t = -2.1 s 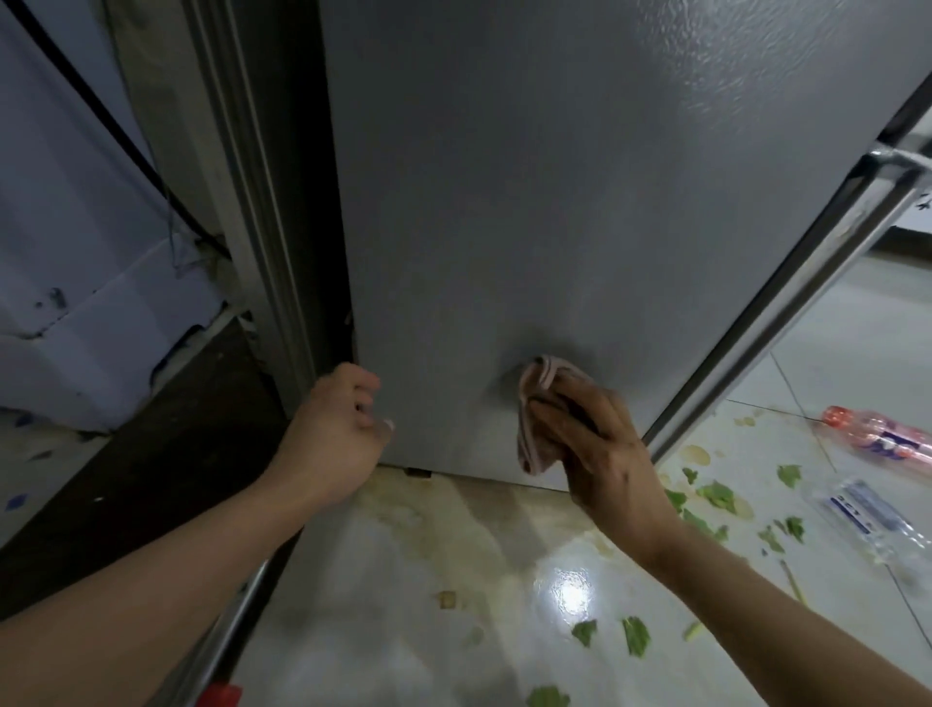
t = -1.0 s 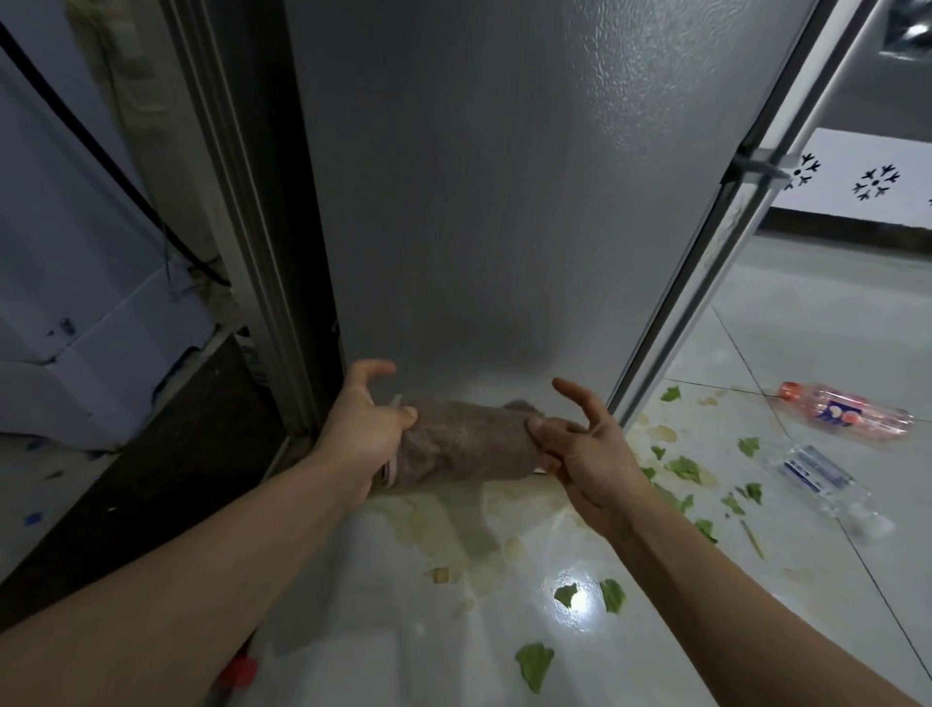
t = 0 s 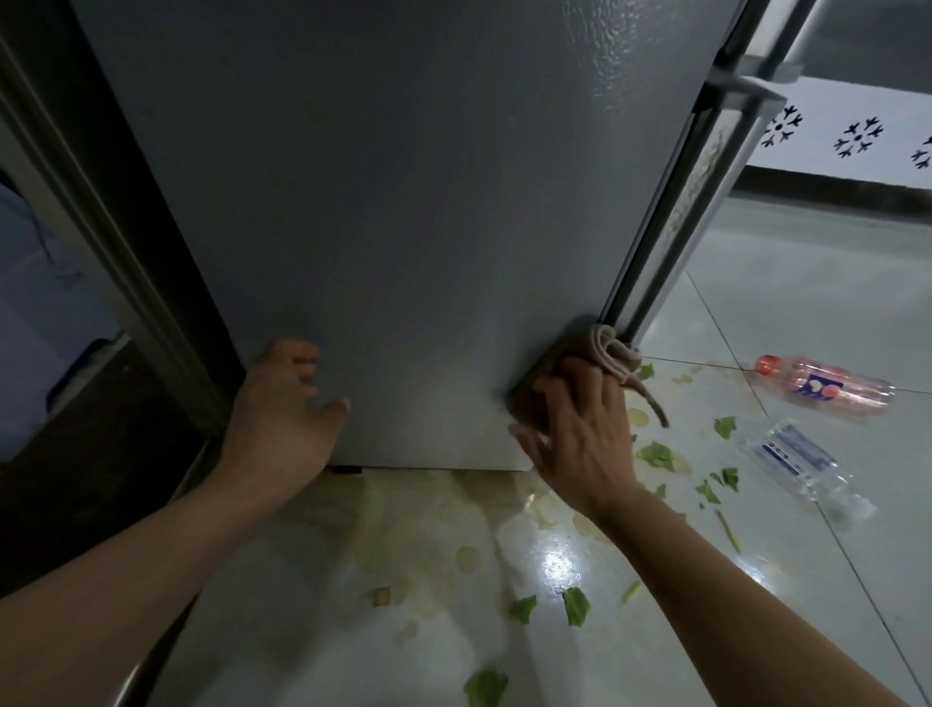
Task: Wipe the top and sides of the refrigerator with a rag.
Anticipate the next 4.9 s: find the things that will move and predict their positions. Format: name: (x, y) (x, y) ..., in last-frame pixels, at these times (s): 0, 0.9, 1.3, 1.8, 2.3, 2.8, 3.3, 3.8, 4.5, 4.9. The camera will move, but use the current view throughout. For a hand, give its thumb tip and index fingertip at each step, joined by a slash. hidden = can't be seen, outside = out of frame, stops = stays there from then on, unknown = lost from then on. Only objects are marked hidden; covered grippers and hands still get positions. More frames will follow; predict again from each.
brownish-pink rag: (580, 370) (577, 359) (550, 350) (456, 329) (408, 384) (356, 408) (313, 428) (292, 425) (334, 447) (389, 451)
left hand: (345, 395)/(315, 350) (293, 372)/(244, 330) (285, 383)/(248, 330) (290, 396)/(245, 326) (274, 409)/(247, 340) (266, 419)/(251, 347) (241, 441)/(256, 370) (228, 466)/(242, 408) (269, 462)/(275, 405) (283, 463)/(276, 401)
right hand: (526, 413)/(548, 391) (554, 374)/(554, 343) (526, 373)/(526, 358) (454, 354)/(426, 325) (419, 405)/(378, 410) unknown

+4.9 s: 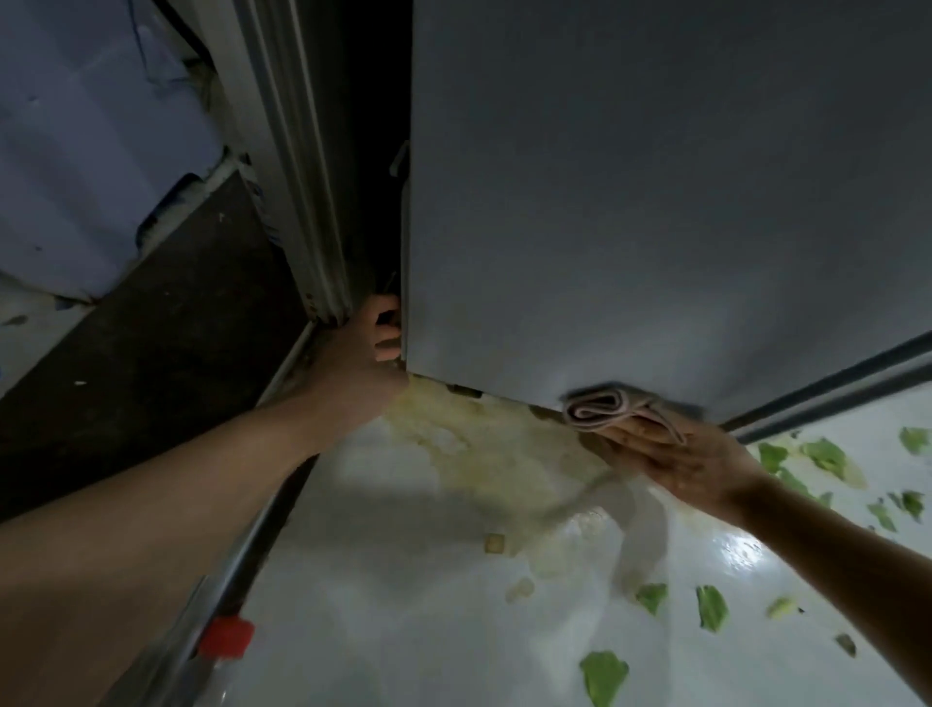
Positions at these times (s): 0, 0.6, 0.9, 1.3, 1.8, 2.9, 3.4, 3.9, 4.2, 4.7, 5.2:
brownish-pink rag: (528, 387) (631, 419) (640, 420) (694, 436) (817, 391) (706, 451) (584, 417) (454, 393) (419, 372) (547, 450) outside
left hand: (416, 379)/(411, 298) (440, 382)/(411, 295) (449, 387)/(416, 295) (463, 393)/(421, 300) (461, 382)/(414, 296) (430, 374)/(410, 301) (399, 375)/(405, 301) (372, 375)/(388, 298) (362, 371)/(362, 302) (395, 383)/(418, 313) outside

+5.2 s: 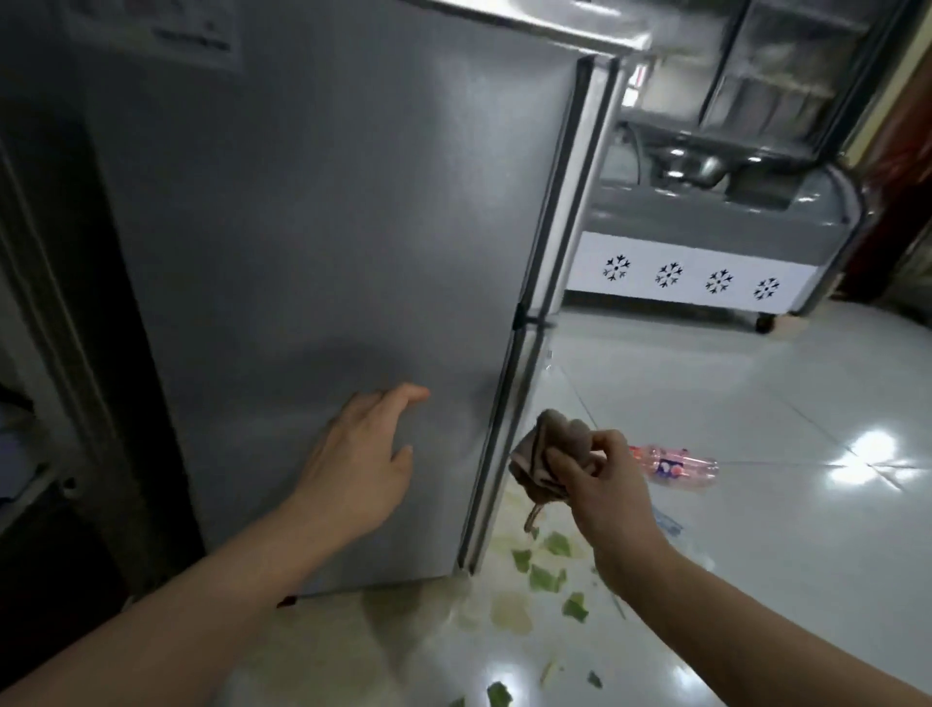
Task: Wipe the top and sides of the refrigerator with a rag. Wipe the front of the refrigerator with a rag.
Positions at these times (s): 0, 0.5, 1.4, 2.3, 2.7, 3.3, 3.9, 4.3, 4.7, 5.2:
brownish-pink rag: (550, 456) (632, 211) (604, 109) (525, 407) (492, 506) (530, 554) (826, 290) outside (835, 18) (680, 92)
left hand: (408, 443)/(426, 386) (517, 249)/(538, 173) (539, 139)/(556, 39) (453, 403)/(496, 357) (435, 472)/(467, 438) (420, 560)/(453, 498) (733, 277)/(709, 244) (887, 1)/outside (718, 4)/outside (653, 70)/(610, 51)
right hand: (549, 448)/(566, 441) (628, 206)/(653, 207) (589, 115)/(630, 102) (513, 416)/(532, 409) (487, 516)/(496, 508) (538, 562)/(540, 550) (862, 329)/(860, 276) outside (833, 52)/outside (678, 100)/(680, 81)

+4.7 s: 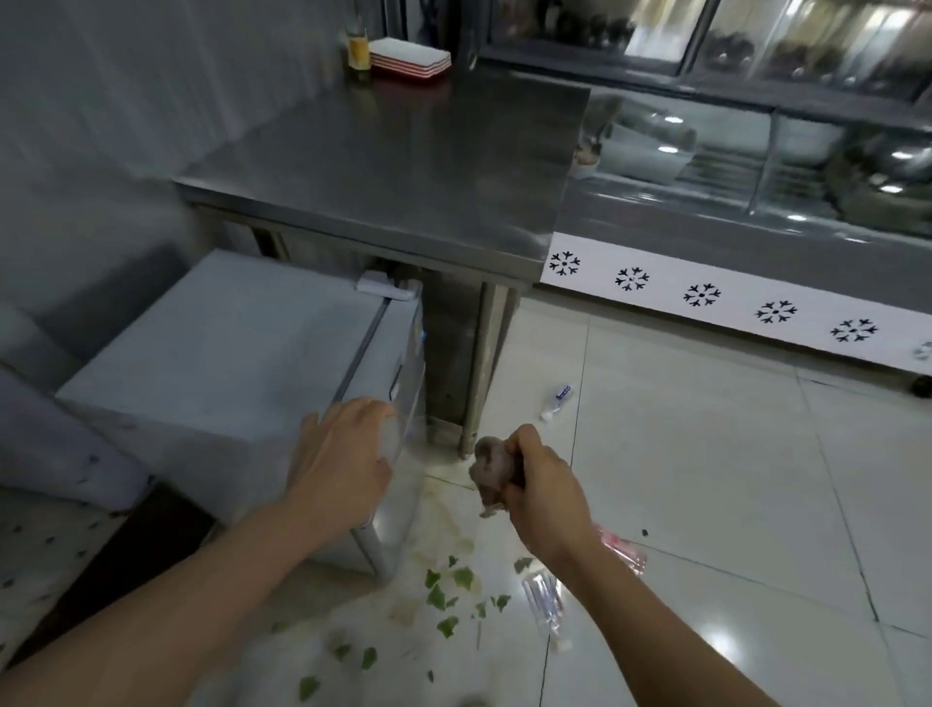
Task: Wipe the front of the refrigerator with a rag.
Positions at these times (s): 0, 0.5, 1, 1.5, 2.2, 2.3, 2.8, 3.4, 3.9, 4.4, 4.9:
brownish-pink rag: (494, 469) (492, 386) (491, 369) (449, 353) (423, 356) (421, 353) (419, 356) (448, 340) (425, 348) (413, 388) (408, 391)
left hand: (384, 454)/(390, 408) (381, 446)/(391, 388) (403, 478)/(368, 429) (369, 478)/(341, 441) (356, 485)/(323, 493) (364, 492)/(334, 495) (358, 500)/(329, 504) (350, 485)/(332, 482) (344, 491)/(323, 466) (341, 485)/(323, 464) (342, 482)/(321, 463)
right hand: (509, 479)/(503, 471) (494, 388)/(494, 376) (491, 378)/(500, 367) (451, 363)/(457, 349) (420, 358)/(427, 339) (417, 356)/(423, 338) (415, 358)/(423, 345) (444, 346)/(454, 332) (415, 364)/(415, 341) (401, 401)/(406, 380) (397, 401)/(403, 384)

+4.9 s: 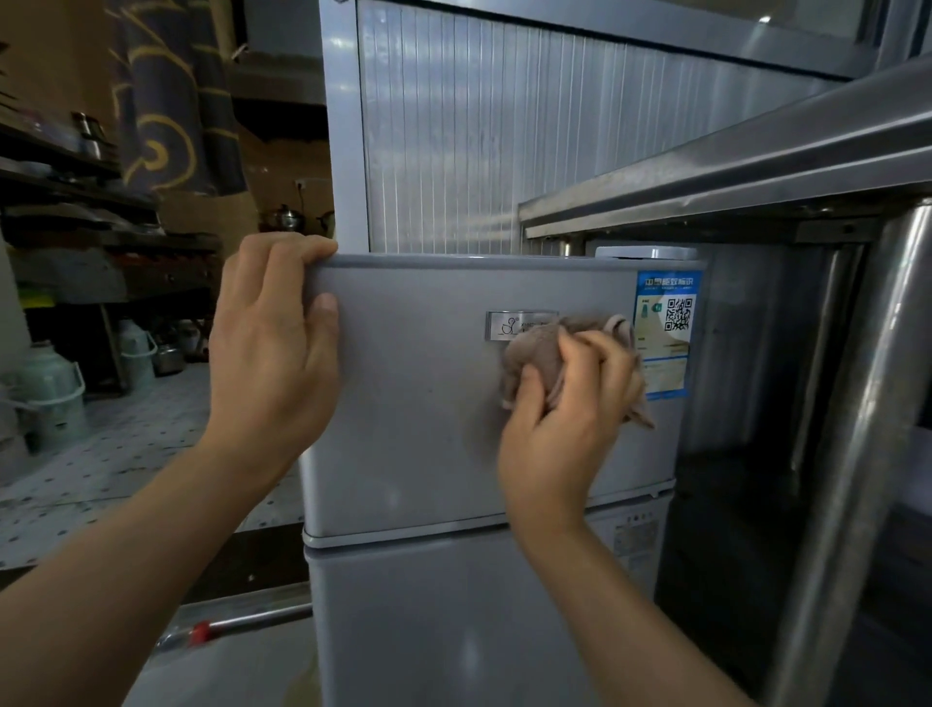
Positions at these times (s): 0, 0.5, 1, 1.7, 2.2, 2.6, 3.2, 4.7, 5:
brownish-pink rag: (565, 363) (621, 286) (511, 301) (321, 313) (377, 420) (461, 466) (545, 369) (582, 388) (507, 467)
left hand: (321, 295)/(325, 244) (305, 292)/(321, 244) (262, 284)/(307, 235) (238, 440)/(261, 364) (239, 441)/(257, 383) (338, 417)/(310, 406) (334, 422)/(309, 415) (338, 522)/(322, 525) (340, 521)/(320, 522)
right hand: (537, 369)/(559, 336) (608, 285)/(632, 263) (499, 315)/(522, 278) (293, 336)/(298, 306) (341, 454)/(336, 414) (445, 498)/(423, 457) (519, 380)/(525, 337) (544, 413)/(557, 362) (471, 490)/(459, 442)

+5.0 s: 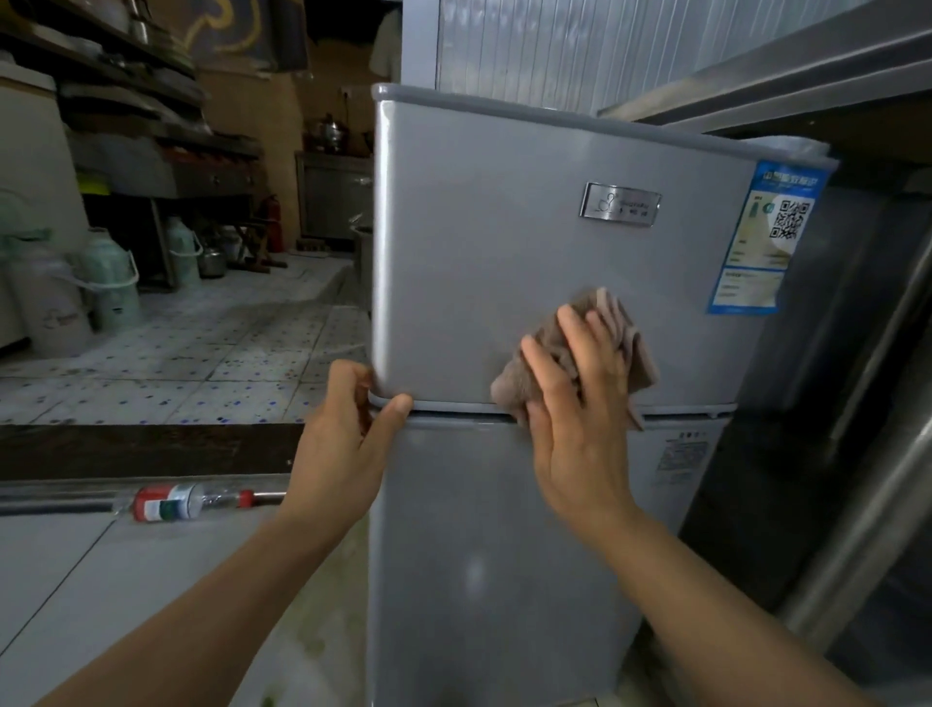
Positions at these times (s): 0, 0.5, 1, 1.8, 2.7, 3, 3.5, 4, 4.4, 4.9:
brownish-pink rag: (575, 359) (480, 343) (418, 383) (545, 396) (727, 414) (717, 430) (699, 433) (581, 456) (505, 491) (425, 473)
left hand: (403, 389)/(384, 388) (397, 460)/(376, 444) (321, 508)/(331, 466) (391, 447)/(377, 431) (412, 449)/(397, 442) (381, 449)/(368, 438) (379, 471)/(373, 464) (383, 479)/(377, 481) (372, 499)/(374, 485) (351, 532)/(374, 496)
right hand: (533, 379)/(529, 328) (445, 369)/(425, 320) (368, 417)/(356, 398) (517, 418)/(513, 418) (715, 422)/(745, 398) (706, 441)/(739, 418) (683, 455)/(710, 429) (561, 459)/(587, 441) (484, 489)/(507, 475) (416, 462)/(435, 456)

